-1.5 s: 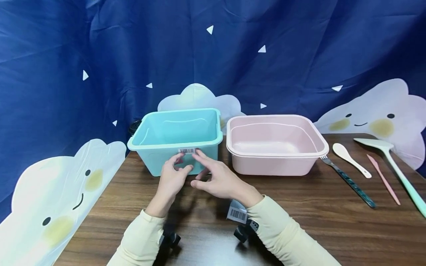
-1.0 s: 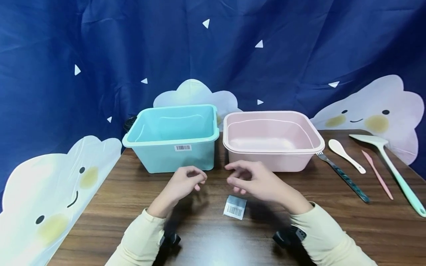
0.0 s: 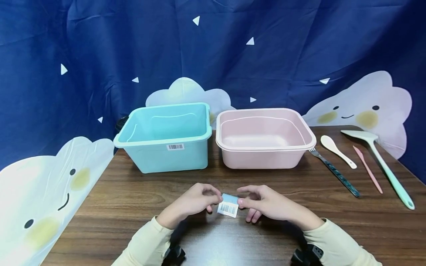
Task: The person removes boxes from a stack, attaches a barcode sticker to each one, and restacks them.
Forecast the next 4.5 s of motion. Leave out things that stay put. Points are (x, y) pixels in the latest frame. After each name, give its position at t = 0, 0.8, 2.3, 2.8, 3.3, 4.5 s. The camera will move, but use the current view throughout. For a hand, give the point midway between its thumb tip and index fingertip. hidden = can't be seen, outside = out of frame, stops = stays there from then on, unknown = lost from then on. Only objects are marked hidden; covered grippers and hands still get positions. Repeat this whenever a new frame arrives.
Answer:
white barcode sticker: (228, 209) (230, 201) (251, 167) (250, 166) (246, 170) (249, 165)
light blue sticker backing paper: (230, 200) (231, 192) (251, 162) (250, 163) (246, 175) (251, 177)
left hand: (227, 198) (229, 193) (248, 163) (247, 163) (247, 167) (248, 168)
right hand: (242, 195) (242, 191) (258, 166) (256, 169) (252, 167) (255, 163)

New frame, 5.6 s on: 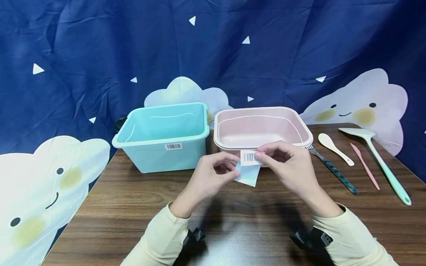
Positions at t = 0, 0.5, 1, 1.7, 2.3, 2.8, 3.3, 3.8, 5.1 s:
white barcode sticker: (250, 157) (255, 153) (260, 149) (265, 148) (261, 155) (257, 163) (256, 161) (255, 159) (256, 156)
light blue sticker backing paper: (248, 174) (246, 172) (245, 176) (248, 209) stops
left hand: (245, 168) (243, 165) (242, 167) (250, 199) (251, 188) (254, 182) (257, 176) (255, 170) (255, 169)
right hand: (263, 154) (268, 150) (273, 146) (276, 146) (271, 153) (267, 162) stops

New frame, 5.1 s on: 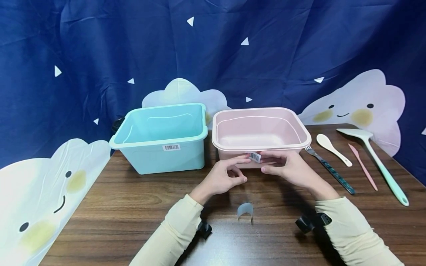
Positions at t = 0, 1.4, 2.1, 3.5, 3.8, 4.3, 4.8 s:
left hand: (253, 170) (253, 171) (252, 170) (229, 153) (225, 150) stops
right hand: (265, 161) (267, 161) (261, 165) (276, 159) (297, 137) (311, 136) (310, 137)

